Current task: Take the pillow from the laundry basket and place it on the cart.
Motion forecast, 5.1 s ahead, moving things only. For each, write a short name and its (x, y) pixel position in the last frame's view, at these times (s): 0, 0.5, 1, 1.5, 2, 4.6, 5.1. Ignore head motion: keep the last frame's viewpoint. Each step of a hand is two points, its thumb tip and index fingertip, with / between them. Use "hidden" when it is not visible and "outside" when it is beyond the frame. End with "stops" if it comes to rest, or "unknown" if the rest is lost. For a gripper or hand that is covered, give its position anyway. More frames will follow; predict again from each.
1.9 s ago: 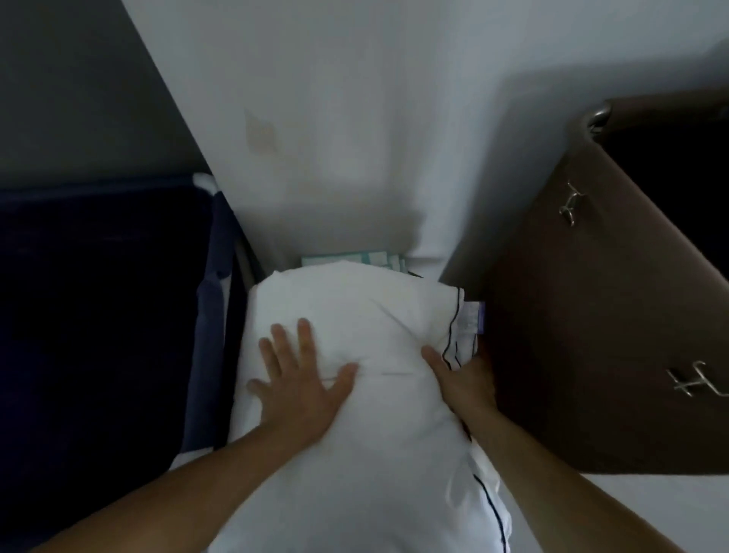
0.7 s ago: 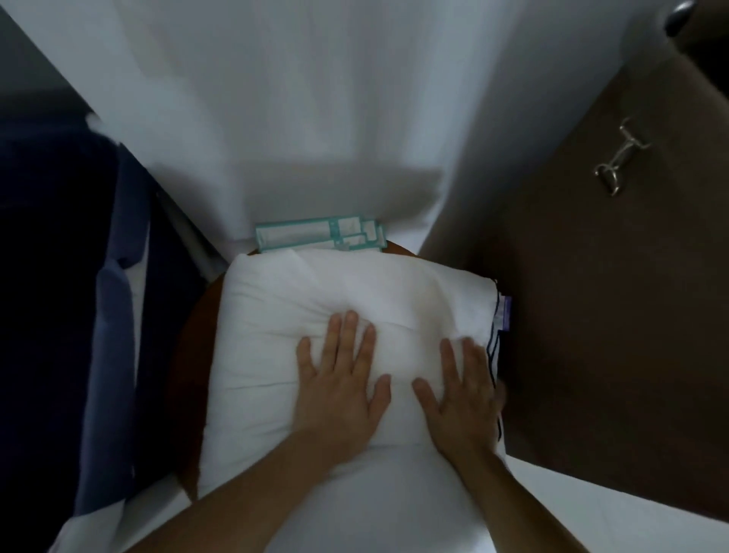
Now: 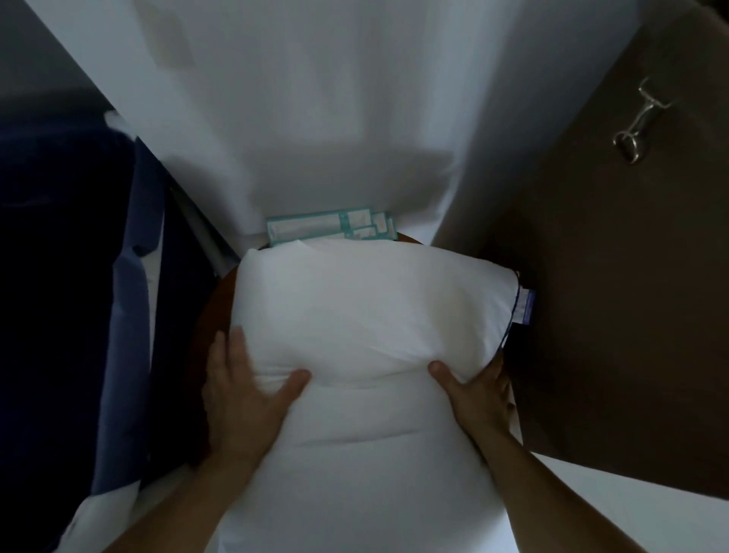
white pillow with dark piping: (370, 401) (369, 391) (376, 383) (369, 395) (371, 410) outside outside
left hand: (304, 368)/(237, 327) (446, 334)/(465, 287) (439, 320)/(452, 283) (429, 311)/(433, 267) (256, 367)/(244, 368) unknown
right hand: (433, 364)/(502, 345) (447, 353)/(526, 322) (409, 403)/(450, 365) (441, 357)/(516, 350) (447, 365)/(490, 360) outside outside

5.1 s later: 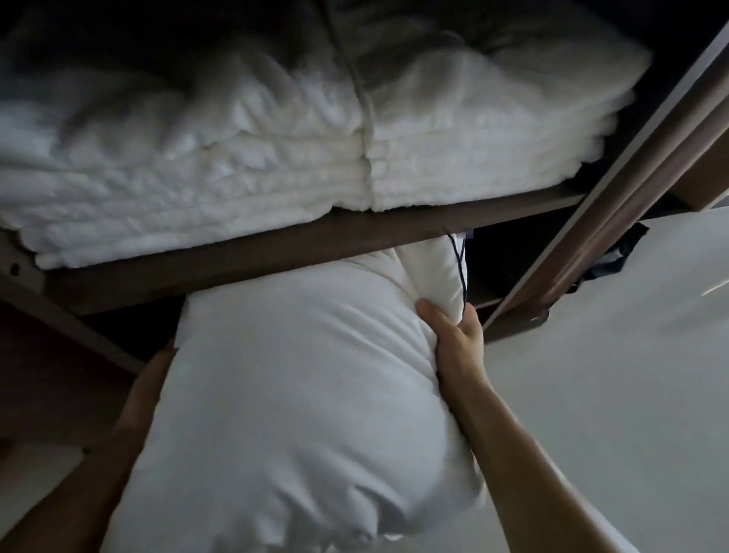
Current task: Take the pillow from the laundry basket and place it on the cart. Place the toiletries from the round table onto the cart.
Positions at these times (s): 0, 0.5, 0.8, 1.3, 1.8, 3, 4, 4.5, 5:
white pillow with dark piping: (313, 388) (308, 348) (314, 347) (268, 322) (263, 302) (261, 296) outside outside hidden
right hand: (418, 305)/(430, 309) (377, 258)/(396, 263) (375, 287)/(399, 277) (339, 259)/(360, 241) (333, 234)/(342, 226) (325, 332)/(307, 271) unknown

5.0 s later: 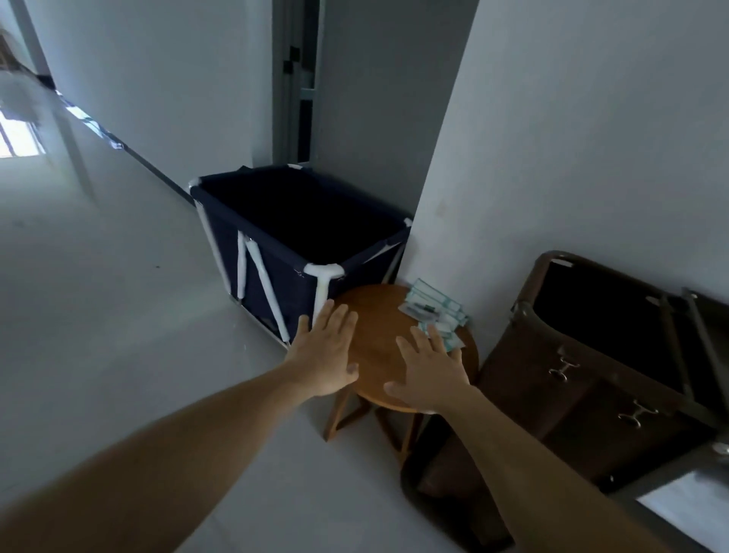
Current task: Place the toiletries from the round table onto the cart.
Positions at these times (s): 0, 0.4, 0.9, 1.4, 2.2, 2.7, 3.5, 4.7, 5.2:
frosted razor packet with black label: (426, 309) (426, 309) (426, 309) (426, 309) (417, 310) (411, 320) (400, 303) (415, 268) (525, 238)
frosted razor packet with black label: (416, 315) (416, 315) (416, 315) (416, 315) (414, 318) (407, 322) (403, 324) (434, 284) (525, 254)
left hand: (358, 360)/(351, 306) (382, 309)/(383, 274) (401, 278)/(408, 258) (406, 286)/(413, 274) (413, 307)/(416, 298) (411, 314)/(410, 315) (396, 303)/(396, 302) (415, 266)/(416, 268) (517, 238)/(516, 237)
right hand: (386, 378)/(399, 331) (397, 325)/(412, 300) (410, 293)/(428, 285) (423, 297)/(433, 294) (428, 322)/(430, 316) (420, 317)/(418, 313) (415, 314)/(431, 323) (428, 281)/(430, 282) (521, 252)/(526, 257)

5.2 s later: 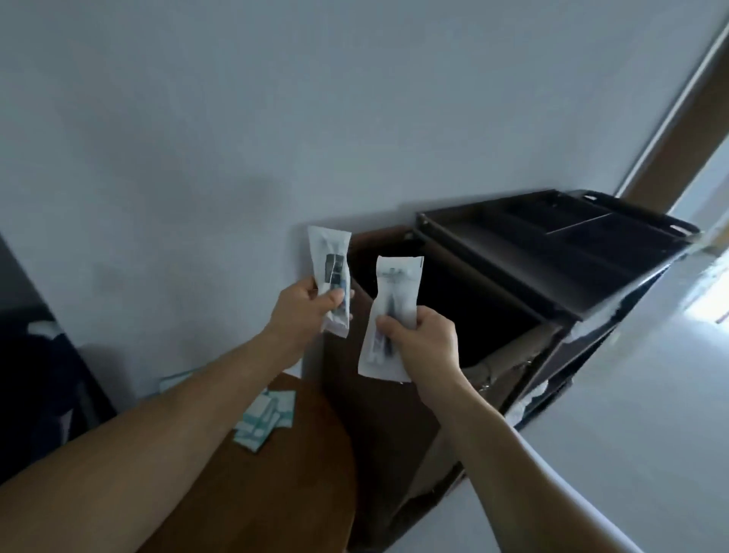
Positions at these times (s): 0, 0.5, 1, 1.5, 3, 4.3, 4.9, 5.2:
frosted razor packet with black label: (331, 279) (591, 299) (609, 245) (536, 206) (498, 204) (523, 225) hidden hidden
frosted razor packet with black label: (391, 318) (726, 356) (704, 261) (598, 204) (515, 224) (515, 224) hidden hidden
left hand: (340, 294)/(339, 294) (623, 317)/(620, 315) (632, 249)/(630, 245) (553, 207)/(549, 206) (519, 202)/(513, 202) (508, 222)/(486, 212) (482, 319)/(439, 303) (403, 399)/(344, 397)
right hand: (378, 317)/(388, 318) (692, 348)/(701, 364) (683, 262)/(688, 273) (586, 207)/(588, 209) (513, 190)/(511, 203) (508, 201)/(502, 194) (483, 282)/(452, 267) (406, 334)/(373, 312)

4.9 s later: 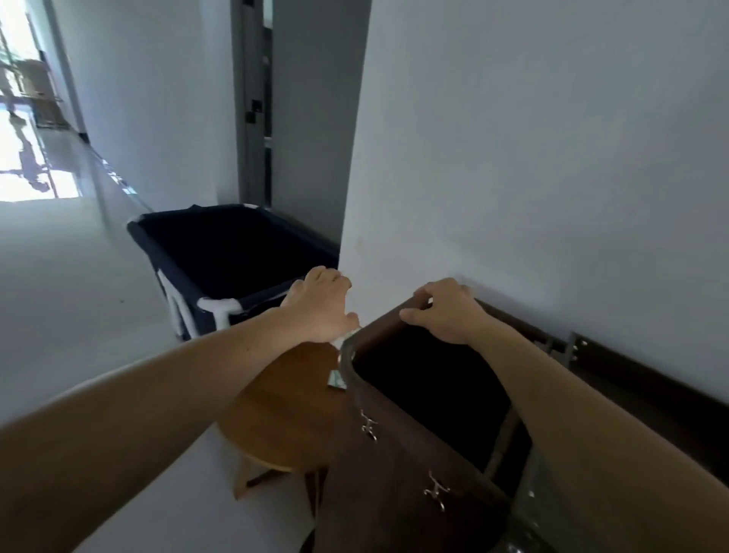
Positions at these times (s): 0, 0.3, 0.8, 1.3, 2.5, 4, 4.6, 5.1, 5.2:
square white and teal sachet: hidden (351, 374) (351, 374) (351, 374) (340, 362) (374, 251) (556, 499) outside outside
square white and teal sachet: hidden hidden (342, 377) (342, 377) (354, 373) (362, 281) outside outside outside
left hand: (358, 314)/(349, 281) (286, 296)/(278, 272) (303, 290)/(301, 275) (319, 318)/(322, 315) (339, 351)/(343, 352) (375, 248)/(372, 250) (550, 478)/(548, 482) outside outside
right hand: (400, 310)/(414, 300) (324, 281)/(339, 273) (320, 275)/(335, 280) (336, 324)/(348, 330) (361, 362)/(361, 365) (378, 282)/(386, 285) outside unknown

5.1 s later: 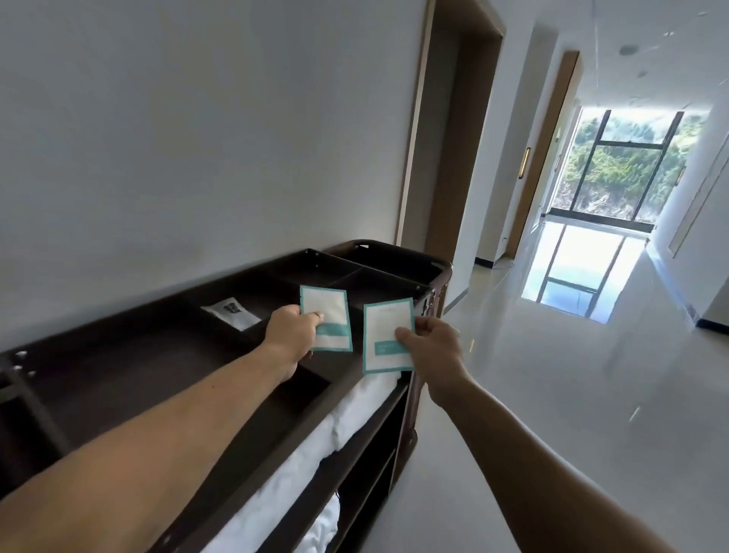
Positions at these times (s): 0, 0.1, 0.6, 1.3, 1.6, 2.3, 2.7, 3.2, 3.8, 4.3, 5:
square white and teal sachet: (326, 318) (325, 297) (316, 266) (273, 264) (273, 266) (309, 262) (307, 273) (324, 262) hidden hidden hidden
square white and teal sachet: (388, 335) (382, 316) (349, 262) (286, 281) (282, 289) (295, 277) (295, 277) (295, 277) hidden hidden hidden
left hand: (318, 310)/(321, 316) (319, 292)/(321, 297) (304, 266)/(305, 268) (255, 274)/(260, 272) (252, 277)/(252, 278) (282, 255)/(287, 257) (273, 268)/(273, 272) (239, 304)/(202, 305) unknown
right hand: (396, 328)/(402, 322) (389, 308)/(396, 303) (351, 257)/(357, 256) (287, 278)/(293, 280) (280, 286)/(287, 282) (299, 271)/(305, 270) (298, 282)/(303, 280) (238, 283)/(230, 277) outside unknown

